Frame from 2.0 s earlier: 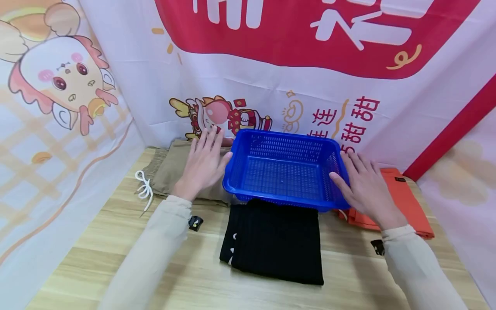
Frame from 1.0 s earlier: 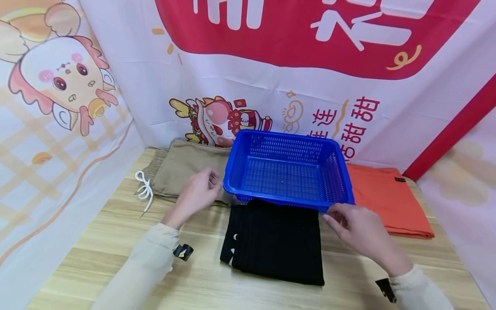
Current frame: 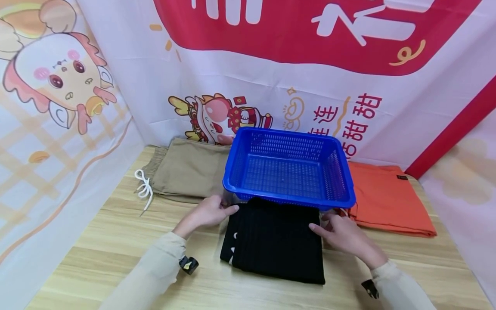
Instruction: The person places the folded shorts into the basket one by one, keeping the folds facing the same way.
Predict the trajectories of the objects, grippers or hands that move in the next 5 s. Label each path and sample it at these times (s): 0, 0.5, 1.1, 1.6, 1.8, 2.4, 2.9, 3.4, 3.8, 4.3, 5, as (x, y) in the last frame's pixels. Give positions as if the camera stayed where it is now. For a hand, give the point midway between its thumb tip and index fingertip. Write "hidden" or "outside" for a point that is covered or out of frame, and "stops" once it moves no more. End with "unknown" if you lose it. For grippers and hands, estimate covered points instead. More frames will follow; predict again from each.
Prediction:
folded black shorts: (276, 240) (276, 241) (277, 242) (277, 244) (278, 246) (281, 247) (289, 235) (300, 199) (303, 173) (301, 150) (297, 152)
left hand: (227, 210) (238, 215) (240, 211) (253, 222) (254, 224) (255, 213) (256, 197) (260, 172) (263, 143) (266, 123) (257, 125)
right hand: (311, 226) (306, 225) (303, 223) (303, 223) (305, 216) (311, 219) (331, 227) (339, 178) (342, 158) (337, 137) (325, 141)

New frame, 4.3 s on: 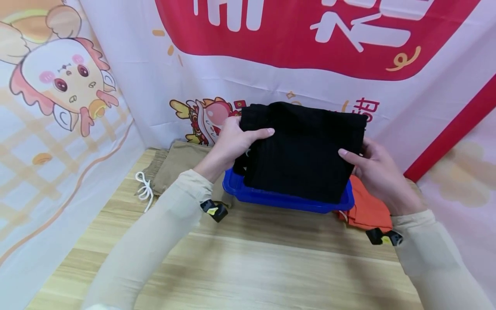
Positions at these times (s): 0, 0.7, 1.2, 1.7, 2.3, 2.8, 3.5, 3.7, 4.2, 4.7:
folded black shorts: (300, 152) (296, 154) (292, 158) (289, 167) (284, 173) (285, 176) stops
left hand: (265, 126) (257, 128) (259, 136) (258, 146) (260, 158) (258, 160) (258, 165) (259, 165) (269, 161) (263, 181)
right hand: (335, 140) (323, 144) (317, 151) (316, 158) (312, 166) (312, 169) (310, 170) (309, 169) (302, 173) (302, 180)

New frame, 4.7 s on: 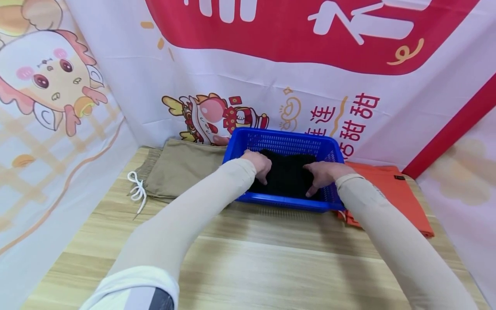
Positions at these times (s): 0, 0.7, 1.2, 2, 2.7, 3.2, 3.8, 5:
left hand: (260, 180) (257, 182) (259, 178) (258, 157) (239, 161) (212, 166) (210, 183) (168, 164)
right hand: (300, 179) (300, 185) (299, 183) (297, 170) (303, 183) (301, 196) (290, 216) (224, 219)

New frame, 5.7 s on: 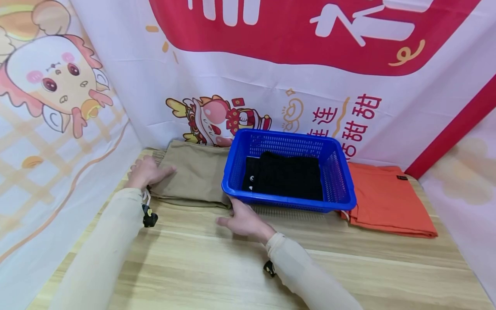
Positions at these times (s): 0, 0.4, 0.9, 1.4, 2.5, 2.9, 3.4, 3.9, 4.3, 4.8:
folded khaki drawstring shorts: (191, 174) (191, 175) (188, 192) (183, 208) (177, 220) (177, 222) (174, 226) (188, 212) (210, 199) (235, 186)
left hand: (161, 165) (157, 174) (152, 188) (149, 200) (147, 191) (145, 189) (153, 194) (156, 176) (171, 160) (189, 150)
right hand: (217, 204) (214, 207) (211, 229) (214, 238) (207, 211) (204, 214) (205, 222) (215, 203) (239, 186) (272, 173)

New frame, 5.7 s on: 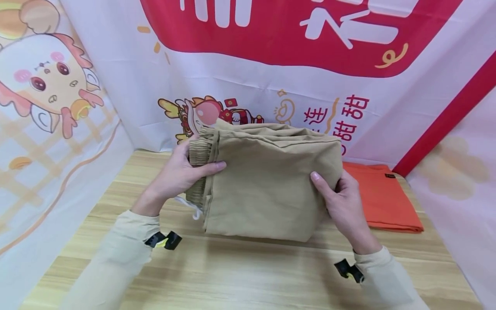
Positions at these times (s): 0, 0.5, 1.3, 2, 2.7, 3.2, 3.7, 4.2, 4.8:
folded khaki drawstring shorts: (266, 180) (279, 178) (300, 153) (296, 147) (302, 132) (301, 134) (301, 135) (298, 140) (289, 159)
left hand: (219, 151) (230, 149) (249, 125) (254, 121) (257, 107) (258, 108) (257, 110) (256, 115) (250, 141)
right hand: (310, 172) (322, 166) (339, 139) (330, 132) (335, 123) (335, 124) (335, 125) (331, 129) (318, 147)

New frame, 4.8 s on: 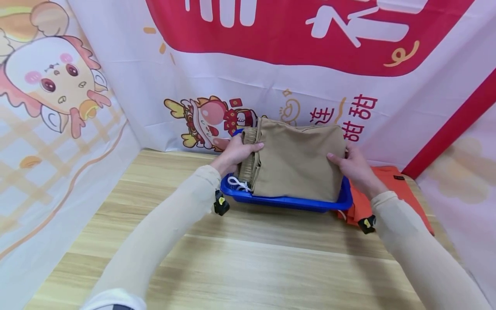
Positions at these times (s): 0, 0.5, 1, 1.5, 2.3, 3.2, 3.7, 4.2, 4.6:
folded khaki drawstring shorts: (294, 160) (288, 166) (286, 167) (285, 168) stops
left hand: (255, 141) (251, 151) (250, 148) (269, 159) (262, 173) (262, 174) (262, 174) (263, 167) (256, 165)
right hand: (324, 148) (322, 159) (315, 163) (298, 170) (295, 181) (296, 184) (295, 183) (302, 177) (315, 181)

